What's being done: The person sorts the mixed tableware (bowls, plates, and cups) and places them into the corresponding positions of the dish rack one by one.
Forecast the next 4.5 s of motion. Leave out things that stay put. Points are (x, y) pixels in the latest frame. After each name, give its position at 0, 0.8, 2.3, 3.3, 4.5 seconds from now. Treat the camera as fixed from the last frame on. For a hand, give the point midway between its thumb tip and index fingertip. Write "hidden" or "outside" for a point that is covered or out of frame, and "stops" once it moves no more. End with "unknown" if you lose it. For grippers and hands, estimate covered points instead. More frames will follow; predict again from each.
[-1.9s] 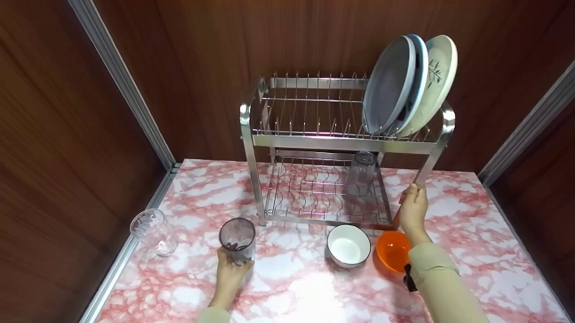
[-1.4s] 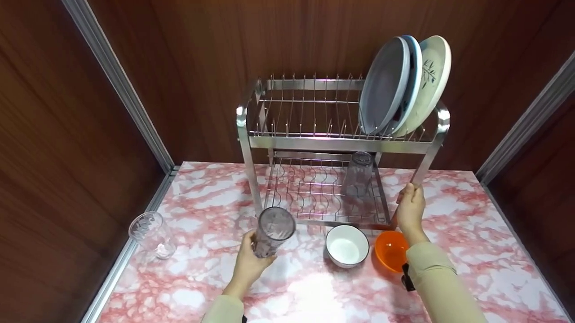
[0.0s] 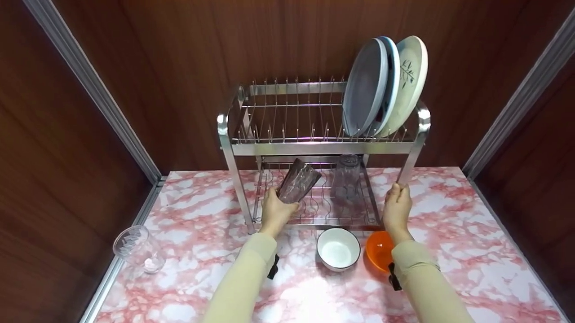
dark smoky glass tumbler: (298, 181) (309, 179) (315, 181) stops
left hand: (294, 192) (301, 184) (314, 171) (320, 166) (313, 177)

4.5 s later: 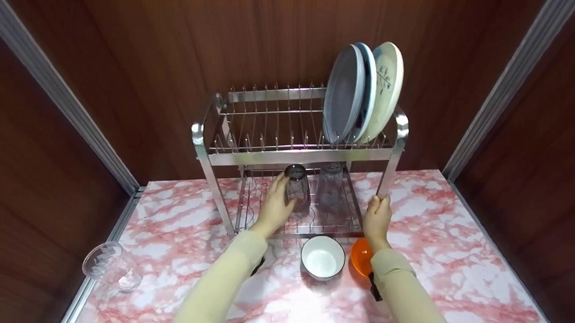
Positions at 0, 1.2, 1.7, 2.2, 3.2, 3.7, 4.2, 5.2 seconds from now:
clear patterned glass tumbler: (112, 266) (112, 266) (111, 266) (110, 267) (167, 256) (214, 251) (254, 232) (263, 205)
left hand: (295, 185) (136, 263) (120, 274) (126, 275) (168, 257) (207, 242) (244, 234) (268, 201)

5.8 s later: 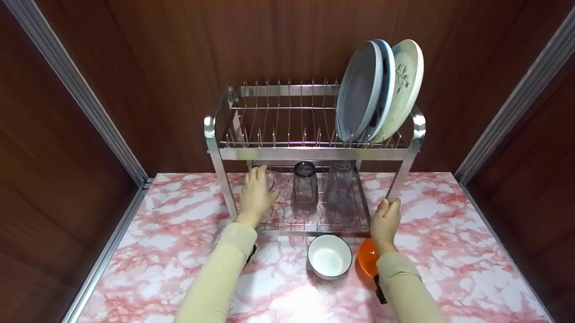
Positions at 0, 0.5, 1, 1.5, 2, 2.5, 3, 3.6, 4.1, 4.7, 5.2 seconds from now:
left hand: (277, 176) (281, 171) (283, 170) (283, 169) (283, 169) (284, 168) (281, 169) (278, 186) (239, 191) (243, 189) (242, 194)

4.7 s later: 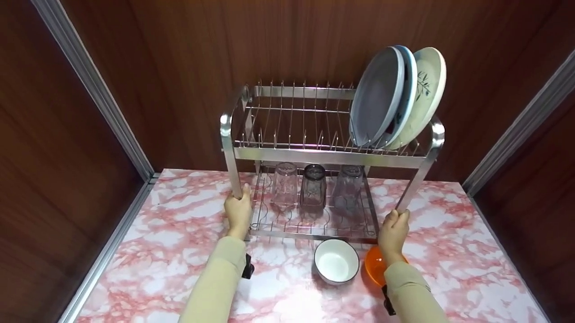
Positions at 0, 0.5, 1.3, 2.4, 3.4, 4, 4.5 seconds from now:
white ribbed bowl with dark rim: (336, 261) (336, 261) (336, 261) (330, 269) (284, 215) (278, 205) (278, 204)
right hand: (397, 208) (399, 208) (362, 283) (347, 279) (299, 215) (287, 205) (285, 204)

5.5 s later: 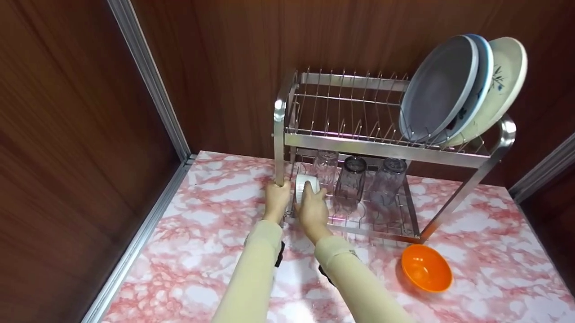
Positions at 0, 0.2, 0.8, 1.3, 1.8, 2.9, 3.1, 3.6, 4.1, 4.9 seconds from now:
orange bowl: (426, 268) (426, 268) (426, 268) (426, 268) (426, 268) (426, 268) (426, 268) (426, 269) (433, 271) (379, 229)
right hand: (305, 190) (304, 190) (303, 192) (301, 191) (311, 200) (382, 260) (407, 278) (441, 287) (440, 289) (390, 243)

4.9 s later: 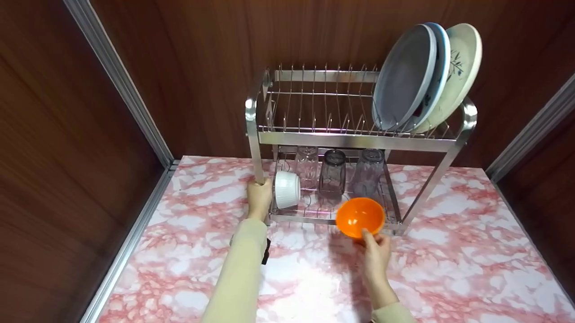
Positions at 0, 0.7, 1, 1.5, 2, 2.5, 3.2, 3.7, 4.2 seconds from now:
orange bowl: (360, 219) (316, 195) (311, 192) (305, 190) (303, 190) (302, 189) (304, 190) (306, 190) hidden
right hand: (372, 231) (318, 208) (310, 200) (306, 197) (305, 197) (304, 200) stops

